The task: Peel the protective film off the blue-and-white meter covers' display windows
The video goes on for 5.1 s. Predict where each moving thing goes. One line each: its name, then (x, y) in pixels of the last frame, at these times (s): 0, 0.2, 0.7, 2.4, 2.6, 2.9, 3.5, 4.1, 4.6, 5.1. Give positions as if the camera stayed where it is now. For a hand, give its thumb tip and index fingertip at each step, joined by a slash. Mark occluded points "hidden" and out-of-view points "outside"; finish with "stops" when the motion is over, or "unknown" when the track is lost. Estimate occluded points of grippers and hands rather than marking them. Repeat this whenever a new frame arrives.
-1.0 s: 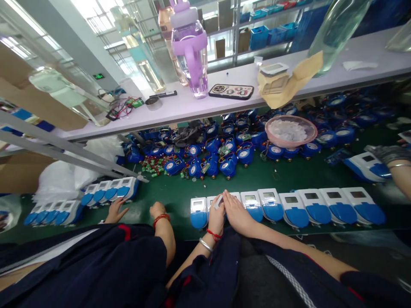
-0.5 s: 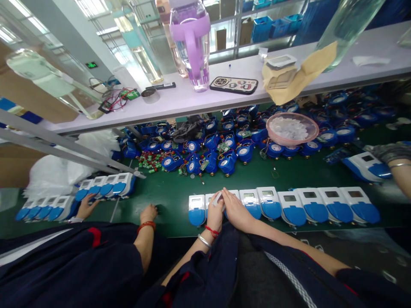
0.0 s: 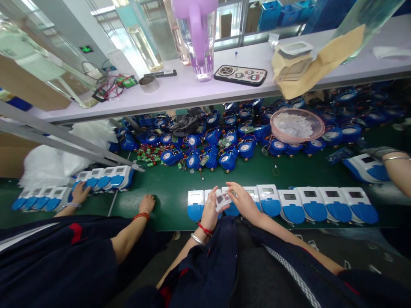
white-framed display window film: (222, 199) (222, 203) (211, 198) (213, 206) (215, 207) (216, 208) (212, 195) stops
left hand: (210, 194)/(217, 191) (223, 195)/(224, 193) (207, 196)/(205, 198) (210, 203)/(206, 209) (212, 203)/(207, 208) (215, 203)/(210, 207) (202, 200)/(205, 192) stops
right hand: (230, 192)/(228, 193) (226, 195)/(225, 196) (272, 226)/(271, 226) (270, 215)/(269, 217) unknown

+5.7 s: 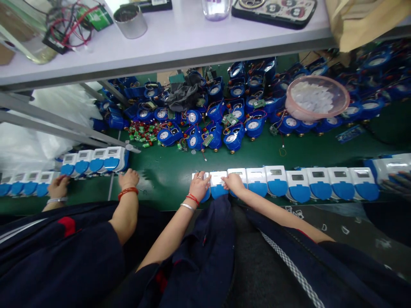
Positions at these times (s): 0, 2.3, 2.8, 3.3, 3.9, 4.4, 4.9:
white-framed display window film: hidden (256, 189) (251, 185) (240, 176) stops
left hand: (209, 184)/(212, 176) (256, 186)/(249, 185) (244, 181)/(241, 183) (228, 180)/(232, 172) stops

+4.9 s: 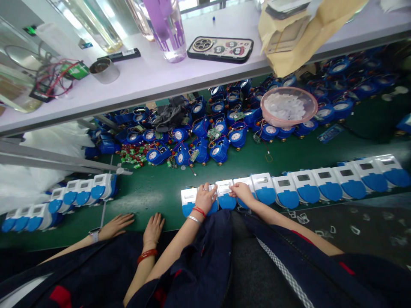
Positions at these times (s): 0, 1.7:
right hand: (229, 186)/(231, 190) (226, 190)/(217, 186)

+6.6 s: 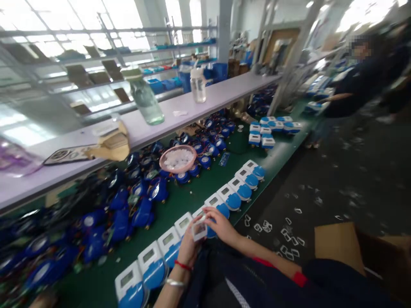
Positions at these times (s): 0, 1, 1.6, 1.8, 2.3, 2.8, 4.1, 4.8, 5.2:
white-framed display window film: (199, 228) (168, 244) (168, 245) (171, 245) (176, 247) (178, 249) (171, 249) (161, 241) (162, 240)
right hand: (206, 219)/(205, 221) (174, 238)/(178, 240) (169, 246)/(169, 243) (174, 243)/(173, 245) (178, 248)/(179, 246) (182, 243)/(182, 246) unknown

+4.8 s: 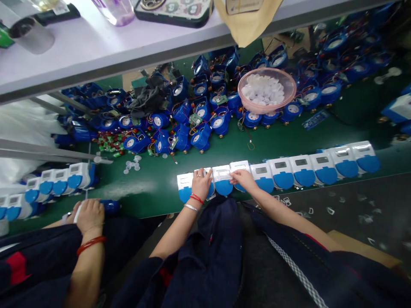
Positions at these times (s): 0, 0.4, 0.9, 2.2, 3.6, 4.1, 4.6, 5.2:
white-framed display window film: hidden hidden hidden (246, 186) (251, 191) (256, 189) (248, 181) (242, 168)
left hand: (212, 178)/(212, 169) (211, 178)/(214, 169) (211, 178)/(214, 170) (246, 181)/(246, 176) unknown
right hand: (230, 174)/(231, 177) (226, 172)/(227, 175) (226, 172)/(227, 175) (256, 187)/(246, 174) (256, 190)/(249, 182) (260, 185)/(256, 185) (292, 203)/(286, 196) (252, 171)/(253, 173)

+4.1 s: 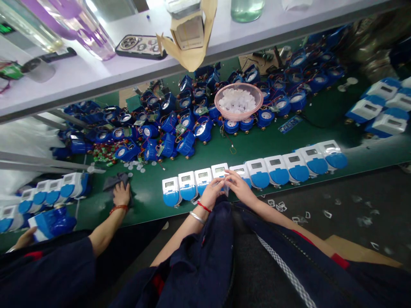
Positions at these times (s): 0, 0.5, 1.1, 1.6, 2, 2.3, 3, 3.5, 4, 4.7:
white-framed display window film: (224, 186) (220, 180) (218, 169) stops
left hand: (224, 182)/(225, 181) (215, 176)/(213, 179) (209, 176)/(210, 169) stops
right hand: (227, 181)/(225, 182) (261, 199)/(257, 193) (227, 171)/(229, 173) (224, 170)/(225, 172) (223, 170)/(224, 171) (224, 169)/(225, 171) (226, 167)/(225, 168) (224, 169)/(225, 171) stops

